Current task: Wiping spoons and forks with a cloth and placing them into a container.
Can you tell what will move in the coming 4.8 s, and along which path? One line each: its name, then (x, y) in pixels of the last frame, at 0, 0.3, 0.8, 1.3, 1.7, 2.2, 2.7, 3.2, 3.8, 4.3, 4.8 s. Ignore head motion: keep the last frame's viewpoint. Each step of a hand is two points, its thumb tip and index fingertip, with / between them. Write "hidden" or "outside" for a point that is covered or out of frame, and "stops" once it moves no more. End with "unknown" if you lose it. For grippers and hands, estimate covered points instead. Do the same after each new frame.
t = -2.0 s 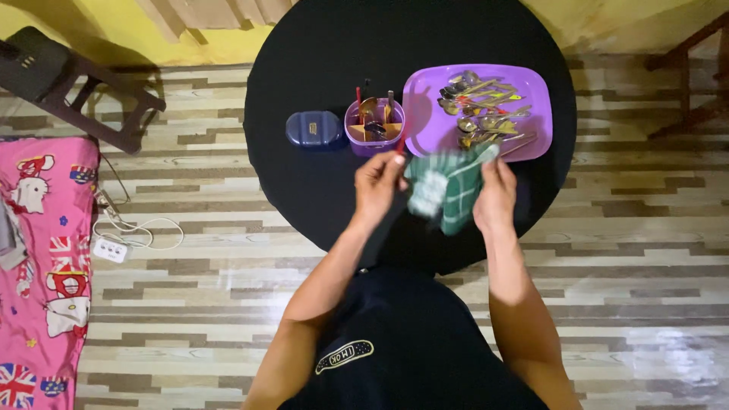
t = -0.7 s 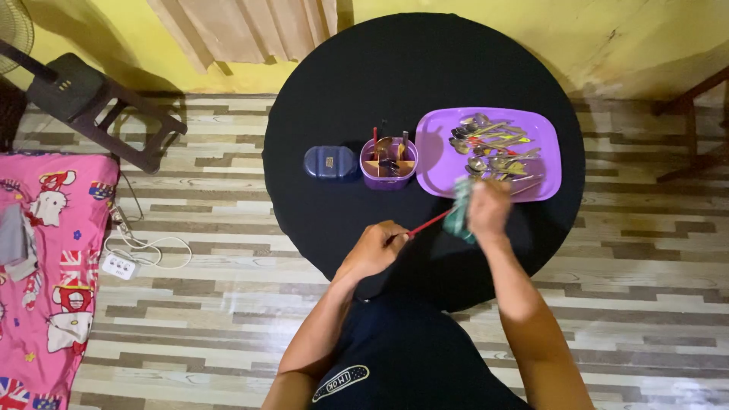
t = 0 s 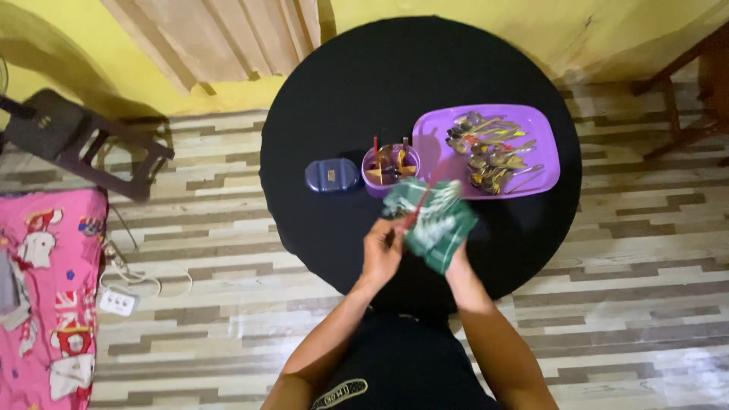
green checked cloth: (433, 222) (414, 215) (427, 180) (421, 192) (408, 207) (397, 242) (406, 250) (424, 213) (407, 210) (407, 239) (407, 239)
red chopstick: (423, 200) (439, 196) (438, 192) (433, 198) (432, 174) (376, 164) (357, 190) (400, 196) (382, 194) (356, 150) (361, 115)
left hand: (402, 229)/(405, 219) (414, 244)/(418, 232) (419, 232)/(418, 230) (421, 230)/(418, 229) (412, 235)/(410, 232) (388, 203)/(391, 194) (377, 197)/(374, 204) (384, 212)/(389, 203) (376, 212)/(378, 210) (357, 168)/(355, 162) (358, 130)/(359, 122)
right hand: (434, 203)/(424, 208) (440, 196)/(429, 198) (454, 169)/(445, 172) (440, 174)/(432, 180) (424, 189)/(417, 194) (397, 215)/(395, 216) (402, 229)/(406, 234) (430, 188)/(429, 188) (417, 181)/(411, 189) (380, 184)/(379, 170) (359, 112)/(361, 113)

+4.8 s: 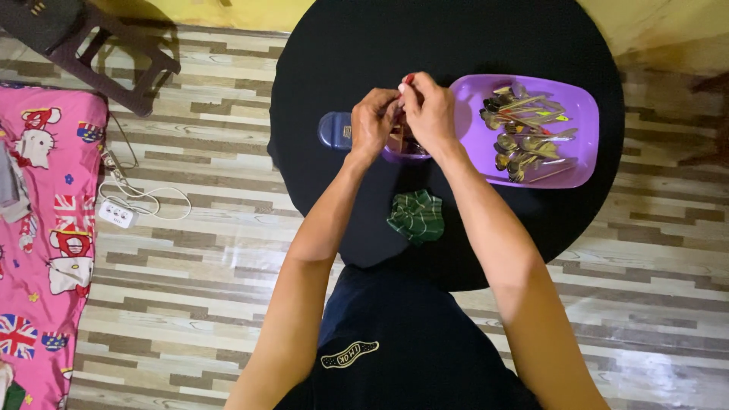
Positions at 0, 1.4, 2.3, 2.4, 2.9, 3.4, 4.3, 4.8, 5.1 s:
red chopstick: (407, 89) (399, 113) (385, 122) stops
metal spoon: hidden hidden hidden hidden hidden hidden (456, 186) (376, 210) (384, 208)
left hand: (396, 102)/(399, 92) (390, 119)/(392, 107) (501, 170)/(503, 142) (498, 171)/(499, 144) (504, 180)/(500, 158) (512, 175)/(508, 157) (459, 187)/(461, 184) (377, 217)/(383, 213) (381, 221)/(385, 220)
right hand: (403, 83)/(405, 85) (412, 118)/(410, 107) (499, 189)/(508, 173) (507, 193)/(515, 177) (542, 183)/(544, 172) (540, 155)/(536, 144) (460, 190)/(455, 192) (388, 228)/(395, 203) (432, 209)/(426, 202)

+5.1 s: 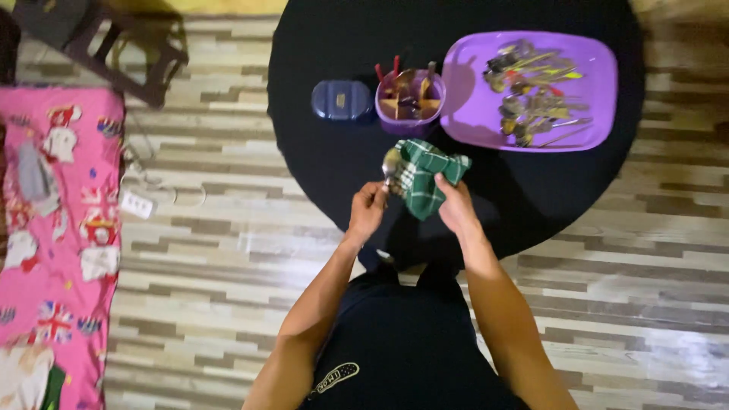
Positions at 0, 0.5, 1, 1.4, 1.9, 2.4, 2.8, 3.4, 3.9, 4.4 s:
green checked cloth: (426, 174) (449, 186) (441, 186) (466, 181) (447, 191) (447, 206) (441, 211) (452, 218) (451, 240) (467, 194)
metal spoon: (388, 175) (416, 176) (449, 177) (471, 179) (460, 180) (475, 186) (462, 178) (478, 180) (424, 174) hidden
left hand: (385, 189)/(390, 189) (433, 213)/(438, 210) (436, 196)/(436, 192) (437, 221)/(437, 223) (429, 226)/(434, 232) (434, 221)/(436, 232) (437, 232)/(441, 240) (423, 217)/(427, 213) (430, 173)/(437, 179) (452, 216)/(460, 216)
right hand: (438, 175)/(433, 168) (467, 168)/(459, 168) (447, 188)/(441, 179) (474, 171)/(470, 166) (454, 184)/(450, 182) (456, 196)/(451, 191) (449, 204)/(450, 197) (456, 210)/(457, 201) (450, 232)/(453, 222) (470, 187)/(471, 175)

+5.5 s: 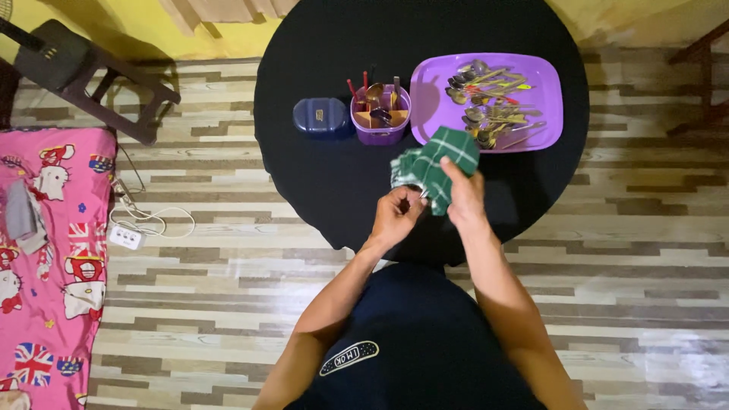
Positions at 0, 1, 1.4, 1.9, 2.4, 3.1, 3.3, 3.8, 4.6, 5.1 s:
green checked cloth: (436, 166) (416, 185) (434, 173) (423, 169) (403, 181) (416, 192) (408, 204) (420, 216) (463, 146) (401, 182)
metal spoon: (427, 190) (407, 174) (420, 165) (435, 155) (426, 152) (444, 161) (413, 165) (377, 153) (395, 180) hidden
left hand: (422, 200)/(417, 207) (410, 196)/(412, 191) (417, 209)/(421, 213) (408, 203)/(410, 209) (397, 204)/(403, 204) (385, 194)/(389, 195) (399, 169)/(400, 164) (370, 148)/(377, 148) (395, 187)/(402, 185) (388, 207)/(391, 210)
right hand: (445, 162)/(447, 152) (428, 181)/(423, 174) (441, 171)/(440, 166) (429, 165)/(429, 161) (413, 178)/(413, 174) (420, 188)/(418, 183) (406, 199)/(406, 194) (428, 214)/(428, 210) (468, 145)/(468, 132) (401, 179)/(404, 171)

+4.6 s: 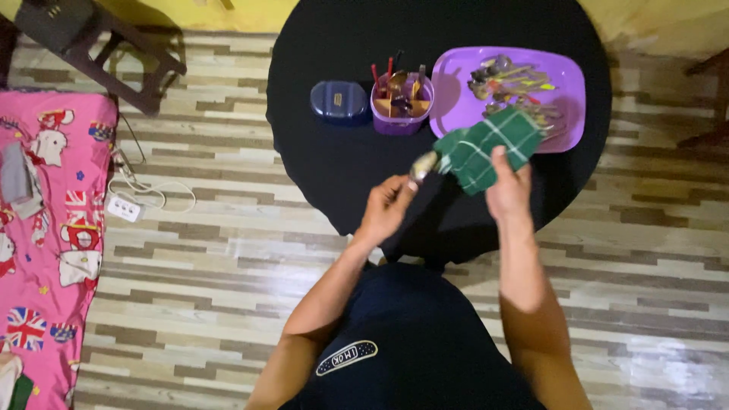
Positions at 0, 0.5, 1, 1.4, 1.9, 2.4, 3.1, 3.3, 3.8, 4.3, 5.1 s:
green checked cloth: (487, 148) (421, 181) (422, 188) (480, 171) (468, 157) (452, 164) (424, 156) (417, 163) (409, 162) (414, 162) (426, 149)
metal spoon: (415, 178) hidden hidden hidden hidden (457, 152) (425, 175) (433, 139) (440, 135) (449, 137) (448, 142)
left hand: (414, 185)/(421, 184) (404, 204)/(407, 208) (420, 211)/(423, 217) (448, 200)/(449, 213) (454, 195)/(460, 208) (437, 198)/(444, 207) (411, 196)/(415, 212) (406, 189)/(410, 197) (406, 187)/(408, 189) (411, 186)/(408, 190) (411, 178)/(401, 200)
right hand: (494, 148)/(494, 134) (420, 178)/(424, 169) (434, 186)/(432, 180) (485, 165)/(486, 159) (464, 158)/(465, 149) (449, 163)/(450, 157) (423, 161)/(423, 153) (418, 161)/(419, 154) (416, 163)/(415, 156) (424, 160)/(423, 154) (434, 149)/(432, 140)

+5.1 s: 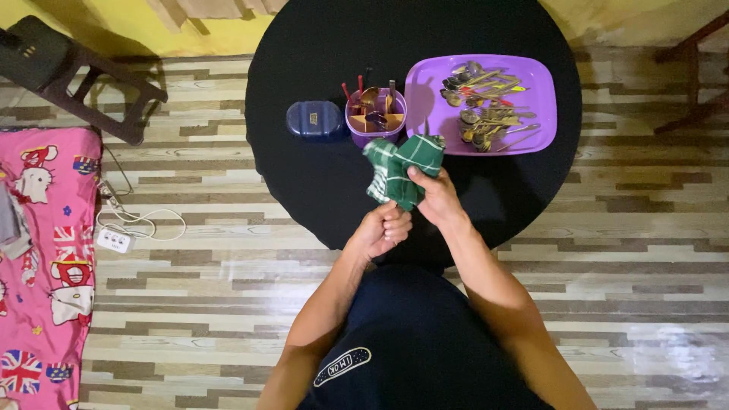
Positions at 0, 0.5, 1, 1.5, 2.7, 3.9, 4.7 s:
green checked cloth: (403, 169) (403, 179) (408, 192) (411, 210) (436, 150) (395, 177) (382, 206)
metal spoon: (424, 159) (426, 151) (429, 156) (414, 171) (413, 162) (418, 154) (387, 166)
left hand: (392, 197)/(385, 219) (399, 207)/(402, 221) (376, 200)/(380, 201) (411, 176)/(413, 175) (404, 182)/(408, 196) (390, 204)/(398, 206) (383, 168)/(388, 169)
right hand: (411, 169)/(408, 159) (411, 176)/(409, 170) (408, 192)/(407, 188) (407, 211)/(411, 209) (444, 168)/(439, 145) (403, 176)/(403, 173) (380, 199)/(382, 197)

